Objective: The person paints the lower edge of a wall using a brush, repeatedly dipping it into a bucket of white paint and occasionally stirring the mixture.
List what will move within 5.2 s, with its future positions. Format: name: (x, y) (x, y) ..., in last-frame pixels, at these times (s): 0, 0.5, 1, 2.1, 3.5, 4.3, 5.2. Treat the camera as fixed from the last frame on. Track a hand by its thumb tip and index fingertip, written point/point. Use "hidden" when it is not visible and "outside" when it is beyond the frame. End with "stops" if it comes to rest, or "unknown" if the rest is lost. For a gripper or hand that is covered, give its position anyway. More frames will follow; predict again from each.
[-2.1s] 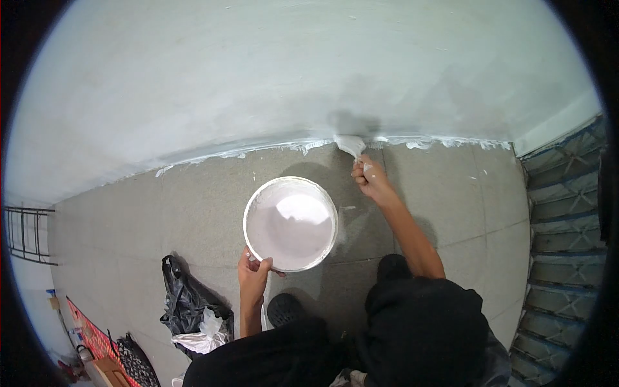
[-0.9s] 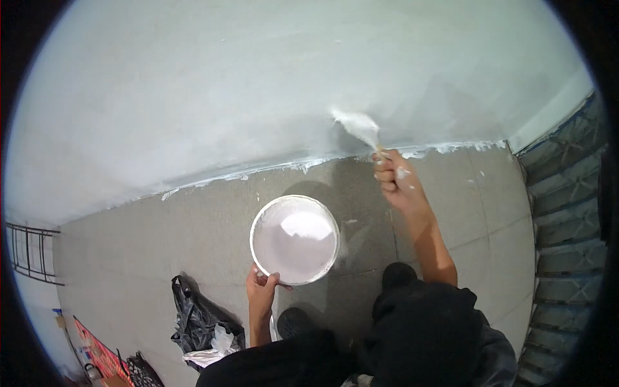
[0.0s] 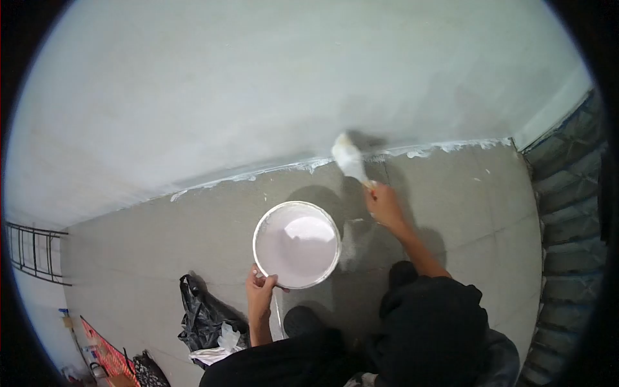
wide paintbrush: (354, 165) (360, 158) (424, 157) (380, 155) (362, 160) (439, 151) (476, 150)
right hand: (364, 188)/(368, 194) (376, 174)/(381, 174) (423, 173)/(426, 178) (395, 174)/(398, 177) (379, 178)/(384, 177) (437, 161)/(434, 170) (471, 158)/(470, 168)

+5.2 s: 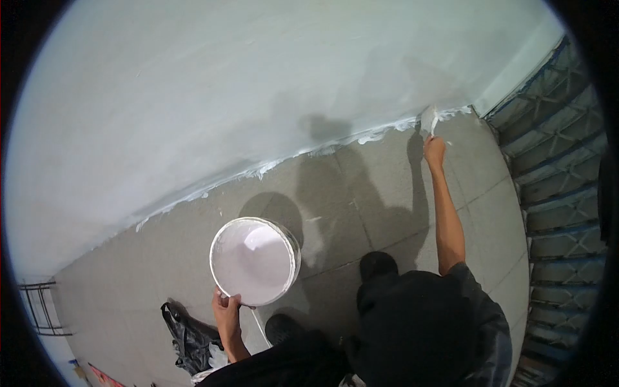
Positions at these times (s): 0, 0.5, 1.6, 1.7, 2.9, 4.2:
white paint bucket: (255, 261) (255, 261) (251, 268) (251, 268) (241, 270) (216, 265)
wide paintbrush: (430, 125) (365, 142) (224, 184) (236, 187) (264, 177) (226, 267)
left hand: (237, 296)/(230, 279) (238, 296)/(231, 279) (232, 301)/(224, 291) (232, 301)/(224, 291) (218, 298)/(211, 294) (194, 286)/(187, 284)
right hand: (426, 134)/(427, 144) (371, 159)/(374, 169) (238, 195)/(248, 201) (249, 197)/(261, 205) (295, 175)/(319, 188) (246, 260)/(248, 259)

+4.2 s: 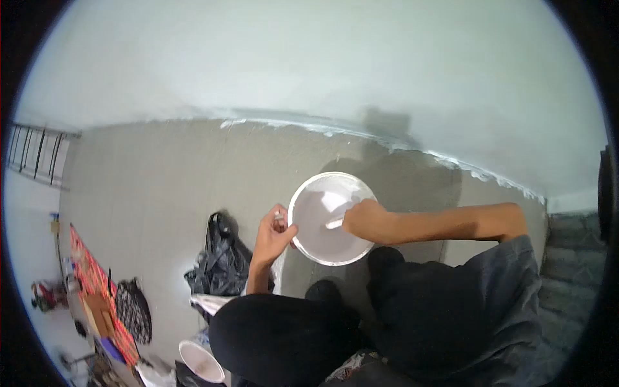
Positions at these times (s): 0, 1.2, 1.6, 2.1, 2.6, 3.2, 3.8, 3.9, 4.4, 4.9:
white paint bucket: (333, 219) (298, 231) (297, 241) stops
wide paintbrush: (336, 223) (397, 162) (390, 159) (403, 141) (391, 154) (389, 146) (380, 151) (379, 142) (437, 166) (391, 149)
left hand: (296, 225)/(290, 221) (268, 255)/(259, 250) (271, 269)/(265, 263) (270, 270)/(265, 262) (271, 270)/(265, 261) (271, 269)/(265, 261) (271, 268)/(266, 256) (271, 270)/(265, 258) (271, 270)/(265, 255) (270, 270)/(265, 252)
right hand: (360, 227)/(360, 227) (404, 177)/(403, 187) (390, 168)/(390, 176) (410, 152)/(407, 162) (396, 168)/(393, 178) (392, 152)/(394, 159) (394, 170)/(399, 173) (394, 164)/(398, 164) (442, 184)/(445, 189) (381, 165)/(382, 172)

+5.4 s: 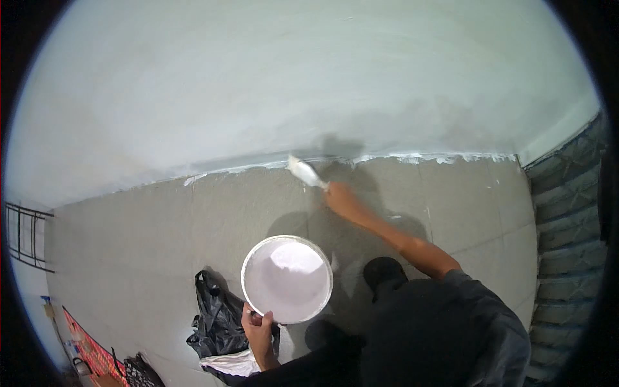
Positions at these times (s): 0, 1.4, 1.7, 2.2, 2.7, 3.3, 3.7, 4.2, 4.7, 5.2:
white paint bucket: (287, 280) (287, 280) (287, 279) (287, 280) (287, 280) (287, 279) (291, 271) (308, 249) (246, 269) (228, 261)
wide paintbrush: (309, 175) (398, 171) (401, 154) (360, 177) (349, 148) (334, 153) (326, 235) (302, 241) (245, 262) (241, 270)
left hand: (270, 314)/(260, 299) (270, 314)/(259, 299) (269, 314)/(259, 298) (271, 314)/(261, 302) (270, 313)/(263, 306) (270, 311)/(261, 308) (265, 297)/(259, 302) (272, 248)/(262, 251) (219, 265)/(209, 263) (209, 246)/(200, 241)
right hand: (325, 192)/(330, 194) (405, 181)/(402, 187) (411, 161)/(410, 164) (375, 185)/(374, 192) (363, 164)/(362, 173) (347, 160)/(348, 169) (374, 239)/(386, 240) (319, 225)/(323, 224) (262, 243)/(265, 243) (254, 264)/(256, 264)

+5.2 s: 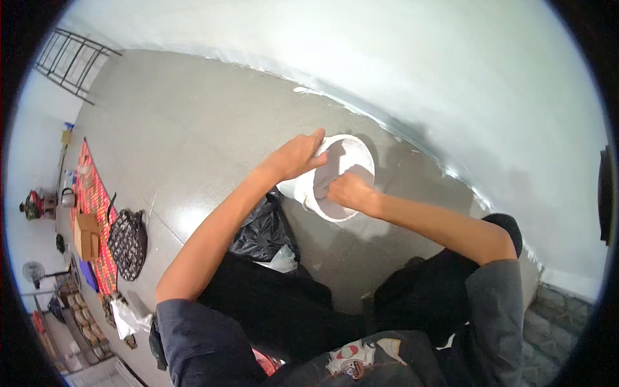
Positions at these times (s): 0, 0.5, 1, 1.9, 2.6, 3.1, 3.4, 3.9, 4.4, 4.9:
white paint bucket: (332, 178) (324, 184) (308, 163) (294, 171) stops
wide paintbrush: (324, 192) (321, 186) (414, 156) (411, 148) (410, 152) (417, 157) (415, 142) (405, 157) (404, 144) (409, 152)
left hand: (324, 155)/(315, 145) (319, 162)/(313, 150) (279, 139)/(273, 140) (276, 139)/(261, 156) (279, 139)/(258, 158) (279, 140)/(254, 158) stops
right hand: (339, 194)/(340, 195) (338, 189)/(346, 191) (430, 182)/(424, 198) (408, 149)/(404, 153) (406, 164)/(397, 172) (411, 162)/(403, 167) (411, 145)/(403, 152) (401, 166)/(393, 173) (399, 148)/(392, 154) (408, 161)/(402, 169)

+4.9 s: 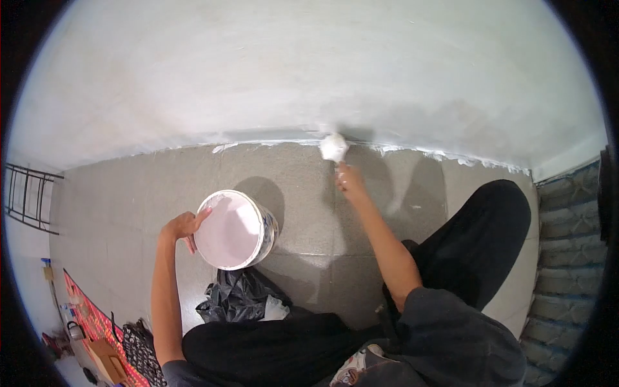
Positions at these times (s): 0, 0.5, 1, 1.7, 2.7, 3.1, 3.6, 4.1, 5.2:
wide paintbrush: (336, 153) (329, 147) (325, 144) (397, 154) (447, 162) (451, 169) (432, 161) (426, 163) (369, 156)
left hand: (210, 207)/(197, 234) (211, 211)/(197, 235) (209, 206)/(199, 234) (206, 205)/(205, 229) (200, 199)/(198, 224) (202, 202)/(198, 223) (202, 202)/(198, 212) (203, 203)/(201, 223) (205, 204)/(202, 226)
right hand: (339, 162)/(338, 172) (317, 162)/(316, 169) (336, 165)/(340, 165) (391, 165)/(388, 173) (447, 169)/(444, 175) (451, 178)/(447, 185) (433, 169)/(431, 176) (429, 171)/(426, 180) (367, 164)/(363, 172)

